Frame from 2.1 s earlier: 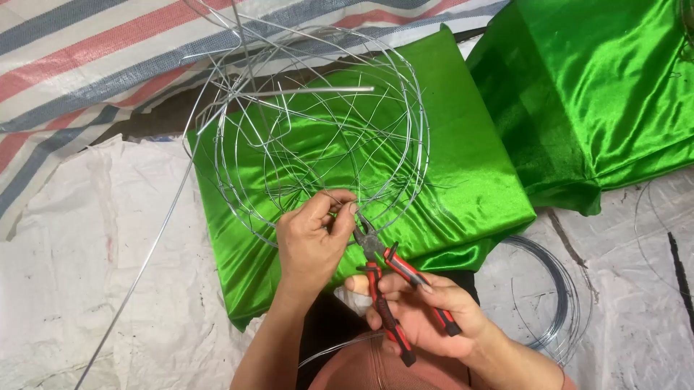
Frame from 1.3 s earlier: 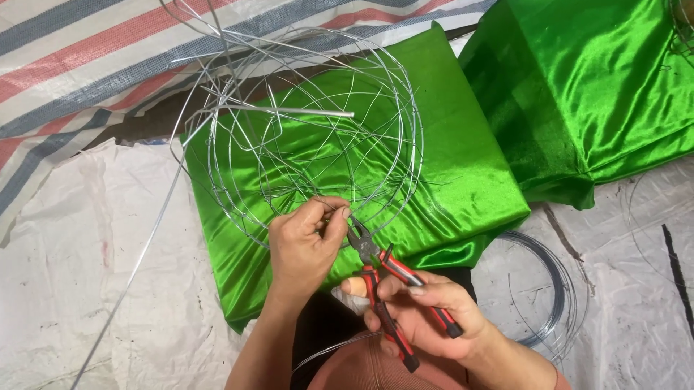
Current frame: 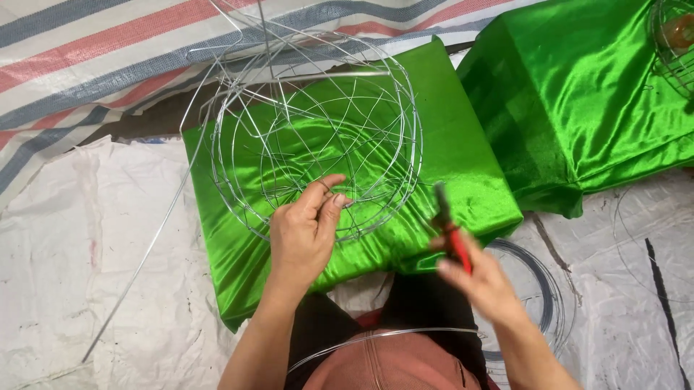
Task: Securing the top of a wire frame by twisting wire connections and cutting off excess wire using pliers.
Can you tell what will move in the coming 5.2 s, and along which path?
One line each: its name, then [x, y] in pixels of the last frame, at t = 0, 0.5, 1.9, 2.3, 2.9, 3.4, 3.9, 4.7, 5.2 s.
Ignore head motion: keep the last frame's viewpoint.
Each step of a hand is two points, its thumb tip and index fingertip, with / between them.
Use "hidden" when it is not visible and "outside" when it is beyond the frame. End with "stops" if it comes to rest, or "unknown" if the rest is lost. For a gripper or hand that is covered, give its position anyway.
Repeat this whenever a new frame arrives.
red and black pliers: [451, 233] [454, 184] [464, 178] stops
round silver wire frame: [314, 136] [301, 154] [276, 154] [277, 156] [276, 152] [275, 152] [277, 149] [275, 144] [275, 141]
left hand: [342, 197]/[342, 176] [249, 257]/[242, 236] [255, 219]/[252, 236] [299, 250]/[276, 246] [324, 227]/[325, 218] [324, 231]/[306, 202] [324, 214]/[324, 209] [317, 222]/[321, 213] [327, 227]/[320, 218]
right hand: [441, 268]/[427, 248] [442, 205]/[457, 189] [398, 231]/[386, 217] [366, 224]/[359, 208] [342, 220]/[331, 208] [338, 229]/[321, 218] [344, 237]/[334, 216] [359, 225]/[351, 211] [338, 225]/[334, 225]

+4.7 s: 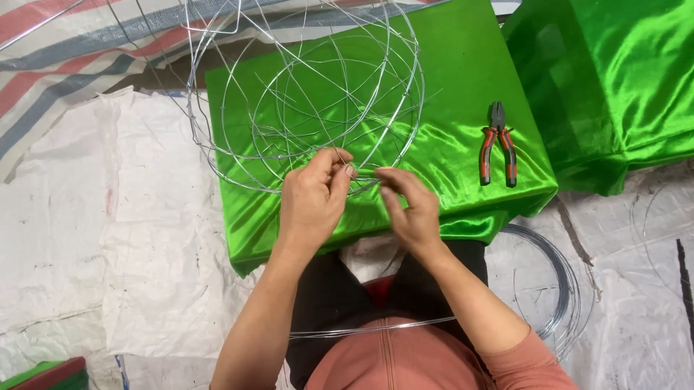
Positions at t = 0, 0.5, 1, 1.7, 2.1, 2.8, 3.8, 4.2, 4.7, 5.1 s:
round silver wire frame: [309, 93] [307, 95] [311, 99] [311, 95] [311, 97] [315, 102] [314, 90] [328, 87] [342, 107] [349, 110]
left hand: [346, 171]/[350, 162] [353, 180]/[348, 169] [362, 179]/[350, 174] [352, 176]/[348, 169] [354, 185]/[344, 158] [254, 216]/[215, 205] [232, 130]/[201, 104] [250, 121]/[211, 77] [255, 140]/[240, 104] [239, 168]/[226, 123]
right hand: [382, 188]/[377, 171] [359, 191]/[355, 191] [359, 194]/[359, 200] [360, 183]/[354, 176] [404, 152]/[397, 143] [398, 168]/[393, 153] [412, 97]/[423, 54] [449, 111]/[461, 65] [448, 119]/[463, 94] [449, 130]/[452, 100]

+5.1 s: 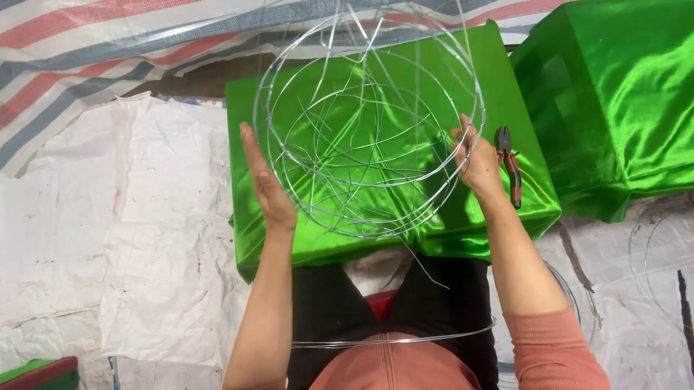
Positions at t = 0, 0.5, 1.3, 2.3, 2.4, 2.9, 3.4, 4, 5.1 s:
round silver wire frame: [369, 121] [380, 114] [360, 121] [372, 123] [372, 123] [356, 122] [353, 123] stops
left hand: [258, 172]/[245, 127] [285, 149]/[273, 111] [247, 166]/[231, 130] [295, 235]/[266, 221] [303, 220]/[280, 198] [336, 175]/[317, 150] [335, 177]/[320, 154] [362, 206]/[357, 185] [351, 203]/[354, 182]
right hand: [459, 146]/[464, 117] [454, 150]/[456, 117] [461, 139]/[486, 106] [375, 377]/[342, 370] [377, 361]/[341, 349] [341, 177]/[334, 166] [342, 181]/[338, 171] [448, 183]/[439, 176] [427, 170]/[413, 154]

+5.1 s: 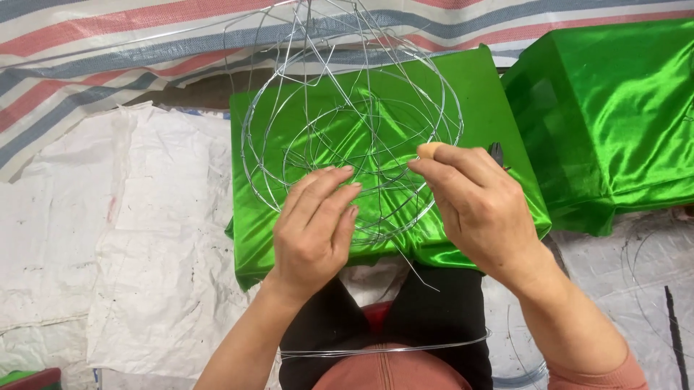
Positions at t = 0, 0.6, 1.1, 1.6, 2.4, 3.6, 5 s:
round silver wire frame: [352, 135] [355, 134] [354, 138] [355, 138] [358, 137] [353, 151] [345, 146]
left hand: [354, 207]/[358, 187] [391, 197]/[379, 172] [383, 189]/[378, 179] [383, 190]/[376, 166] [361, 183]/[367, 152] [382, 200]/[388, 177] [301, 164]/[296, 148]
right hand: [427, 177]/[415, 162] [367, 127]/[347, 67] [356, 93]/[351, 58] [356, 163]/[346, 161] [421, 183]/[413, 174] [369, 57]/[374, 20] [390, 104]/[388, 82]

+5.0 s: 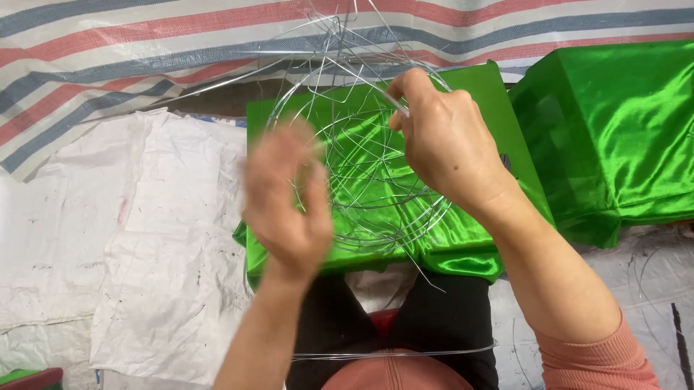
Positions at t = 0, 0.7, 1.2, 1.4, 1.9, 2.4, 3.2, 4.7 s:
round silver wire frame: [358, 147] [372, 150] [370, 150] [368, 150] [368, 150] [372, 152] [369, 155] [369, 157]
left hand: [317, 162]/[314, 146] [287, 87]/[294, 20] [270, 62]/[293, 20] [265, 75]/[287, 22] [261, 107]/[280, 90] [297, 86]/[286, 56] [300, 114]/[247, 72] [276, 122]/[237, 81]
right hand: [400, 111]/[398, 90] [372, 117]/[359, 113] [372, 147]/[351, 118] [373, 138]/[351, 113] [371, 124]/[353, 98] [361, 138]/[347, 107] [334, 80]/[350, 85] [312, 97]/[320, 94]

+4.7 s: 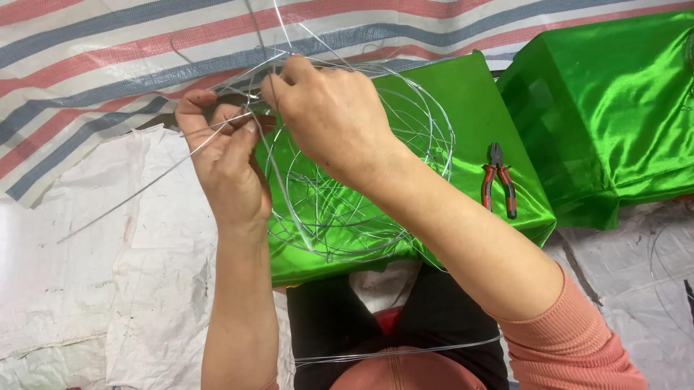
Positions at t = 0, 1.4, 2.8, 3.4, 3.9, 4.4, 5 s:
round silver wire frame: [349, 154] [354, 159] [359, 154] [357, 145] [360, 146] [355, 147] [352, 143]
left hand: [253, 126]/[210, 88] [281, 184]/[275, 179] [322, 198]/[310, 144] [380, 208]/[381, 188] [393, 207]/[400, 197] [396, 208]/[396, 204] [371, 209]/[399, 162]
right hand: [286, 99]/[293, 95] [287, 81]/[273, 75] [388, 146]/[395, 155] [390, 150]/[363, 124] [384, 151]/[371, 142] [385, 161]/[390, 157] [389, 227]/[385, 223]

